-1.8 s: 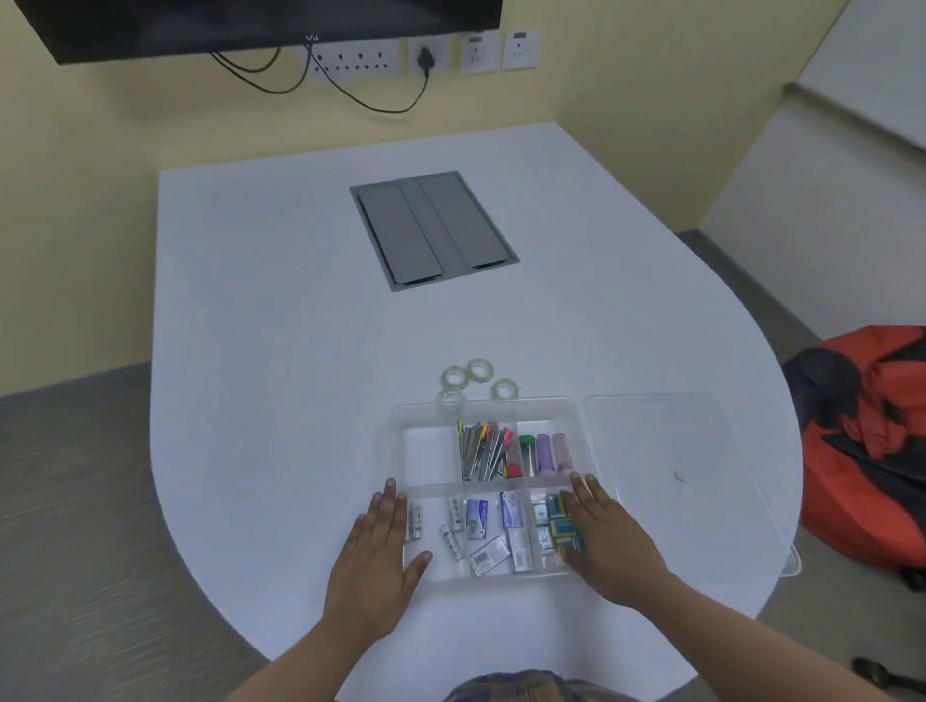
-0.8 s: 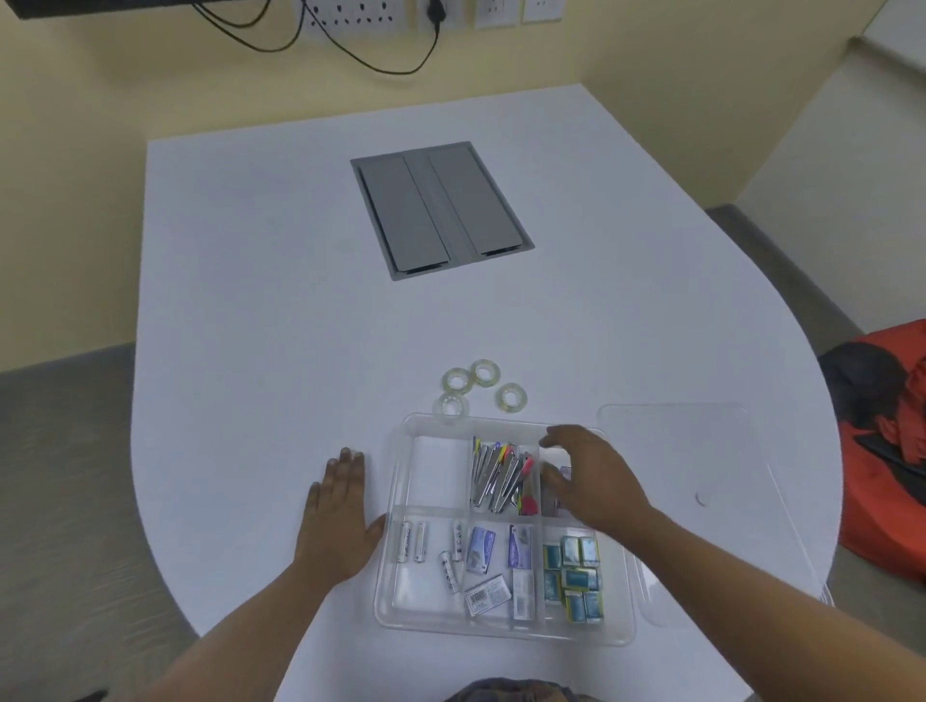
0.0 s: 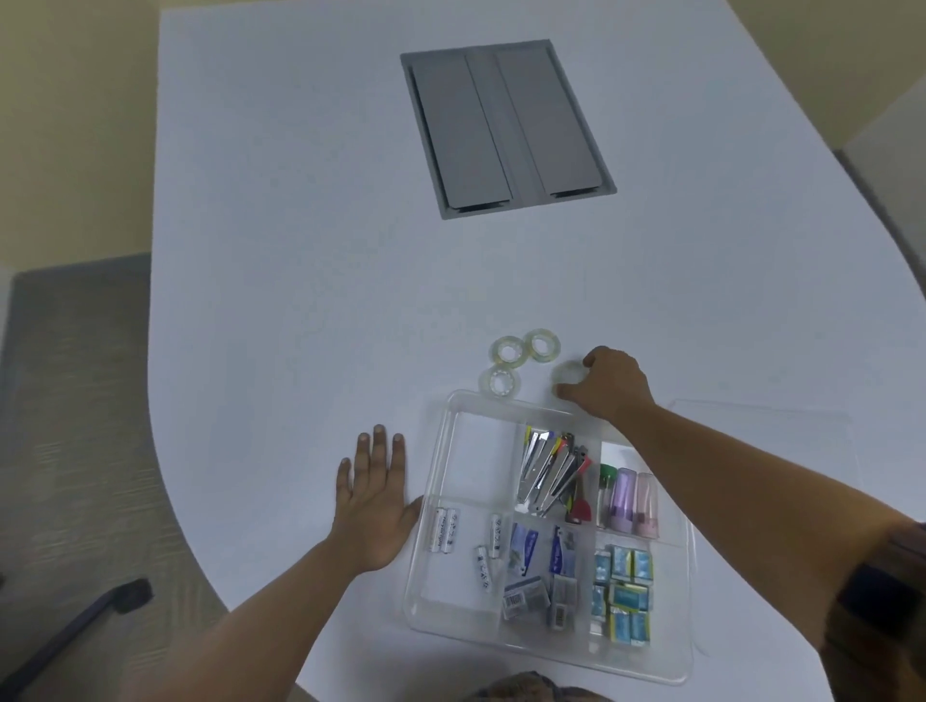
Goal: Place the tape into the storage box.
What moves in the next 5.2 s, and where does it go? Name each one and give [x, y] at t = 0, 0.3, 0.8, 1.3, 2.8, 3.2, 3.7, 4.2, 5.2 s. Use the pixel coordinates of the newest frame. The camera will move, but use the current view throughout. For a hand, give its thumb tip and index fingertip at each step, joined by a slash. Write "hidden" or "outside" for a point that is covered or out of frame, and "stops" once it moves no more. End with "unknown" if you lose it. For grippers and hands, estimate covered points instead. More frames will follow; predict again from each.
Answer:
clear tape roll: [570, 376] [572, 369] [506, 444] [486, 482] stops
clear tape roll: [499, 382] [499, 382] [499, 382] [499, 382] [498, 375] [503, 346] [487, 461] [483, 466] [465, 469]
left hand: [425, 492]/[390, 437] [421, 493]/[388, 437] [420, 495]/[389, 436] [420, 495]/[389, 436] [533, 387]/[493, 380] [529, 359]/[496, 337] [502, 479]/[490, 445] [501, 475]/[477, 463] [516, 366]/[503, 334]
right hand: [554, 388]/[586, 369] [559, 381]/[581, 364] [504, 470]/[507, 460] [524, 492]/[513, 507] [568, 473]/[581, 415] stops

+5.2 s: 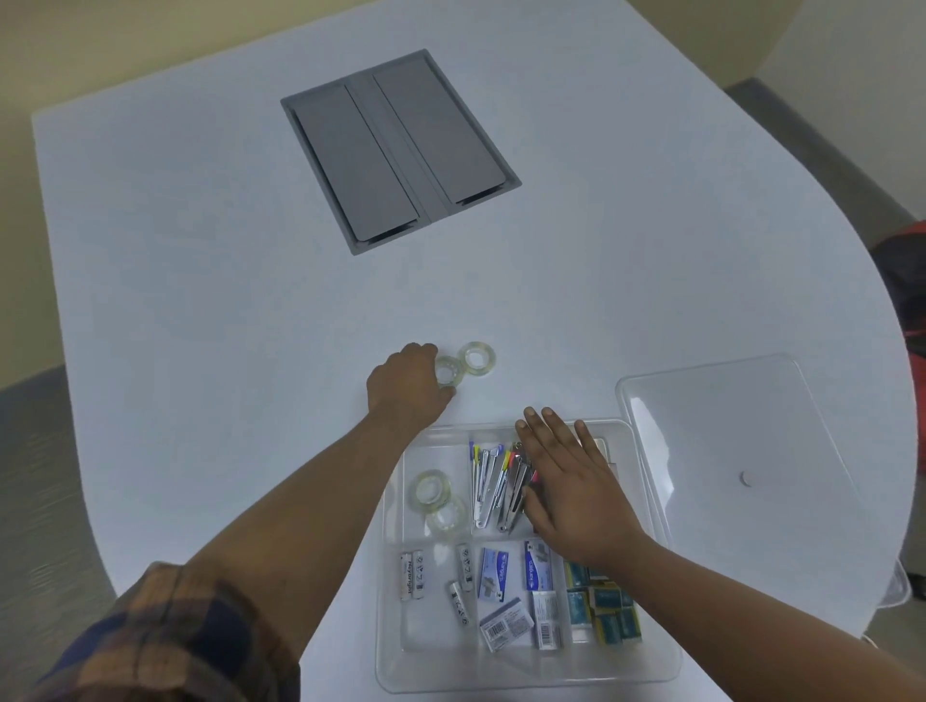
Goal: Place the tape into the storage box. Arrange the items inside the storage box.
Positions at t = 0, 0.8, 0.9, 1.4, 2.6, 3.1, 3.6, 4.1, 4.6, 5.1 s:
clear tape roll: [446, 371] [423, 426] [414, 466] [431, 484] stops
clear tape roll: [477, 358] [477, 358] [477, 358] [477, 358] [474, 360] [478, 361] [424, 451] [450, 480] stops
left hand: [452, 387]/[434, 357] [423, 458]/[421, 438] [418, 496]/[417, 473] [432, 524]/[427, 511] [371, 511]/[351, 471] [380, 516]/[347, 465] stops
right hand: [527, 483]/[523, 420] [526, 484]/[523, 421] [522, 484]/[523, 422] [510, 530]/[503, 464] [489, 374]/[475, 344] [489, 375]/[470, 345] [416, 477]/[409, 431] [447, 511]/[444, 480] [448, 506]/[447, 481] [451, 509]/[451, 490]

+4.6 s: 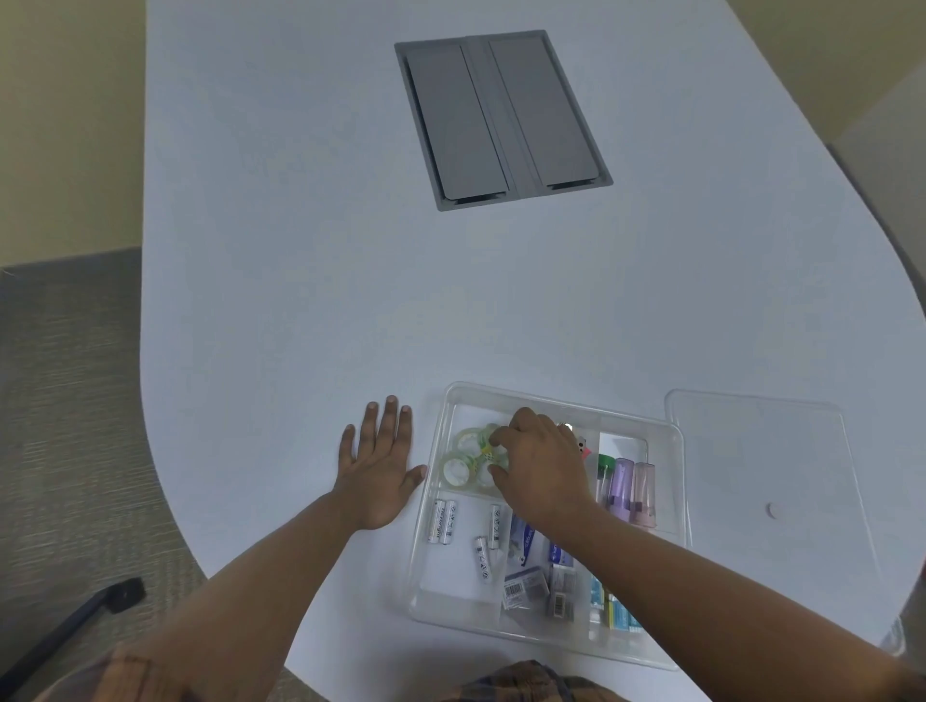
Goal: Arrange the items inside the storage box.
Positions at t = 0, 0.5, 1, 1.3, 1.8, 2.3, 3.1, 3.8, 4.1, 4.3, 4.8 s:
clear tape roll: [493, 443] [495, 440] [494, 441] [494, 441] [494, 441] [494, 444] [494, 423] [500, 426] stops
left hand: [420, 462]/[399, 407] [421, 462]/[398, 405] [472, 468]/[480, 447] [440, 462]/[455, 457] [459, 422]/[465, 416] [475, 454]/[468, 440] [466, 453]/[471, 451] [491, 436]/[477, 430] [479, 442]/[484, 438] [470, 444]/[487, 446] [507, 425]/[501, 419]
right hand: [493, 466]/[494, 444] [498, 469]/[502, 452] [549, 512]/[571, 446] [543, 521]/[567, 451] [544, 520]/[564, 449] [546, 519]/[562, 451] [544, 518]/[557, 452] [545, 519]/[555, 454] stops

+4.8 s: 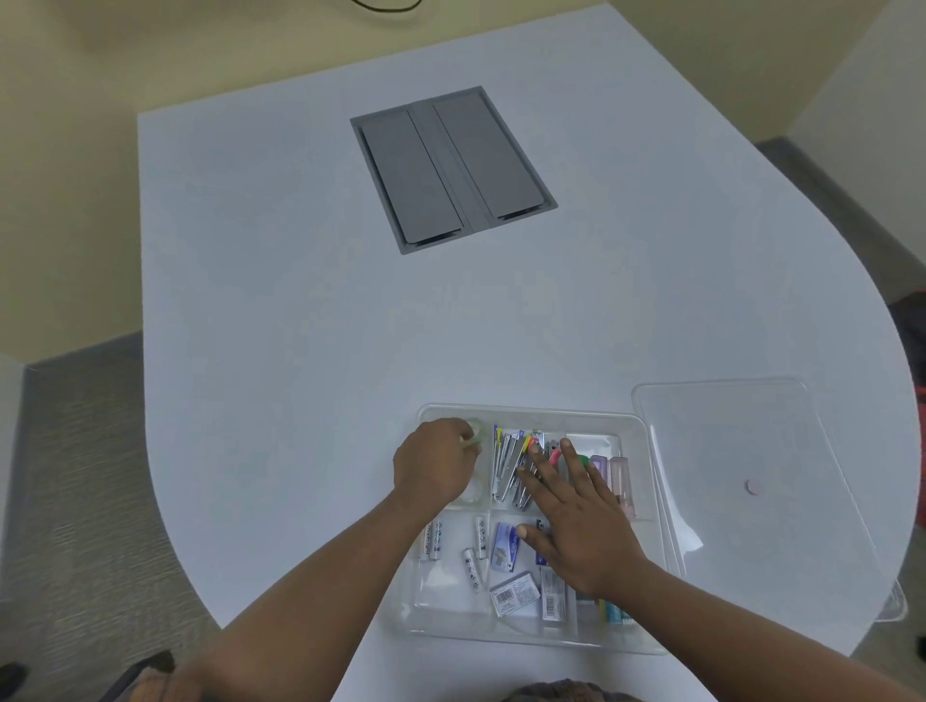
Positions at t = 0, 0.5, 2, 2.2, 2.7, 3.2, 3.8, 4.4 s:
clear tape roll: [473, 434] [470, 442] [470, 442] [474, 441] [469, 442] [450, 452] [451, 438] [453, 444]
left hand: [477, 437]/[472, 432] [456, 471]/[450, 460] [468, 472]/[457, 482] [466, 449]/[474, 435] [429, 459]/[447, 459] [419, 470]/[432, 464] [428, 483]/[457, 431] [448, 482]/[456, 444]

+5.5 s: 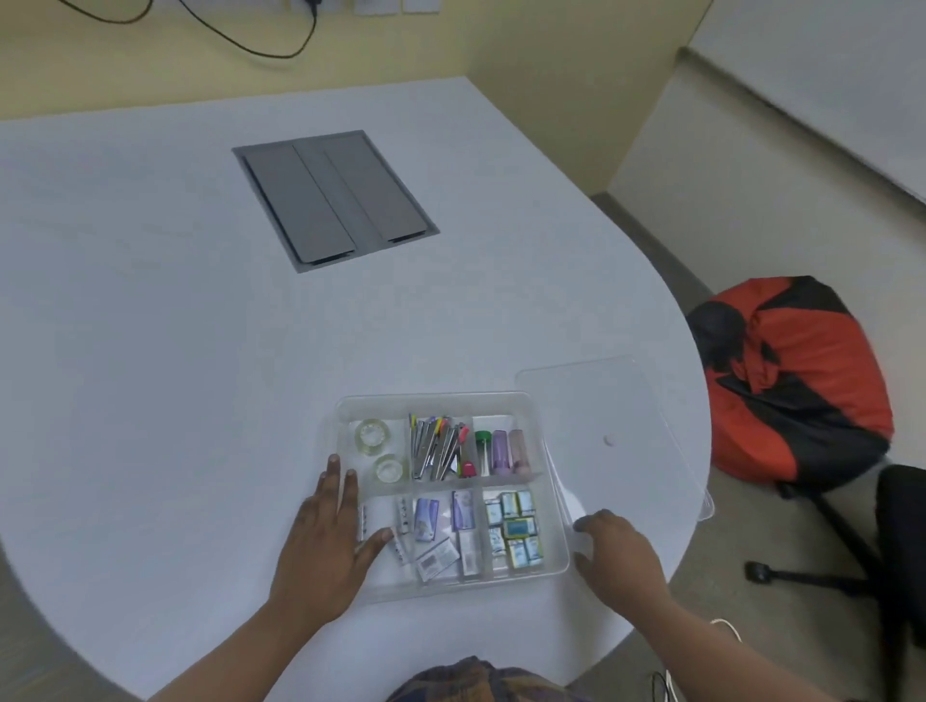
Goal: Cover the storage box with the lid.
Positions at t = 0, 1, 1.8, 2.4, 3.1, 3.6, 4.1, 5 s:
clear plastic lid: [609, 441] [573, 306] [465, 463] [448, 489] [446, 478] stops
left hand: [386, 525]/[348, 469] [394, 428]/[363, 376] [326, 473]/[334, 481] [338, 494]/[319, 523] [334, 563]/[334, 437] [335, 560]/[339, 438] [340, 563]/[339, 434] [344, 414]/[338, 442]
right hand: [574, 553]/[573, 525] [672, 317]/[687, 303] [567, 379]/[582, 338] [510, 432]/[529, 400] [503, 515]/[521, 406] [509, 523]/[523, 407] [509, 525]/[524, 406] [532, 414]/[538, 443]

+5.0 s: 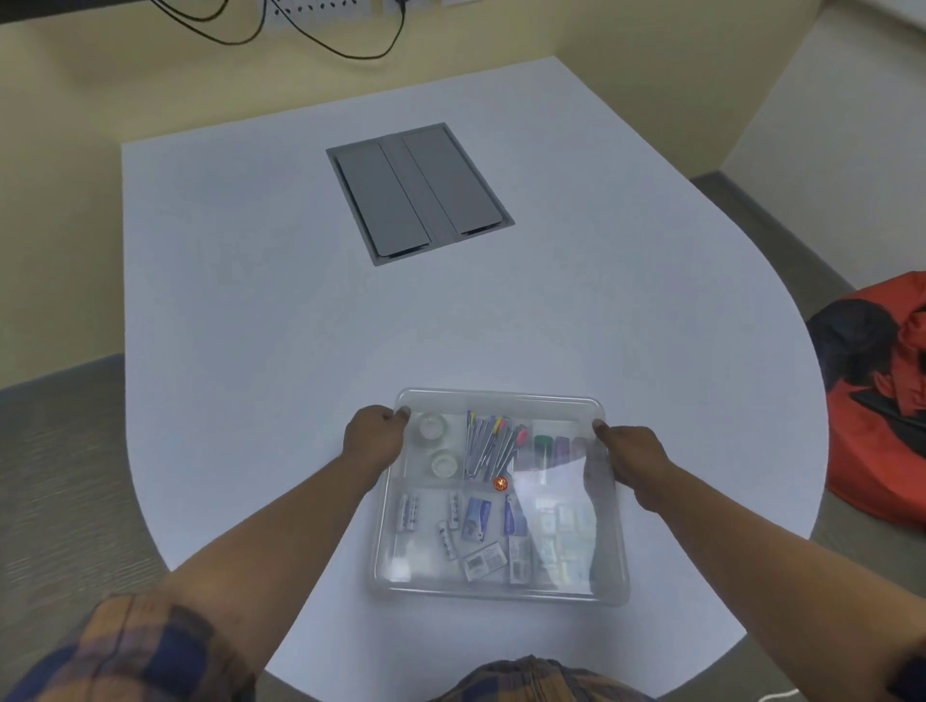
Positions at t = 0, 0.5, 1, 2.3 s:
clear plastic lid: [501, 483] [499, 477] [497, 458] [501, 441]
clear compartment storage box: [501, 494] [499, 486] [497, 468] [501, 450]
left hand: [403, 405]/[396, 432] [402, 381]/[390, 417] [402, 369]/[392, 404] [447, 491]/[408, 440]
right hand: [597, 421]/[603, 452] [585, 386]/[592, 424] [587, 374]/[588, 413] [553, 491]/[574, 438]

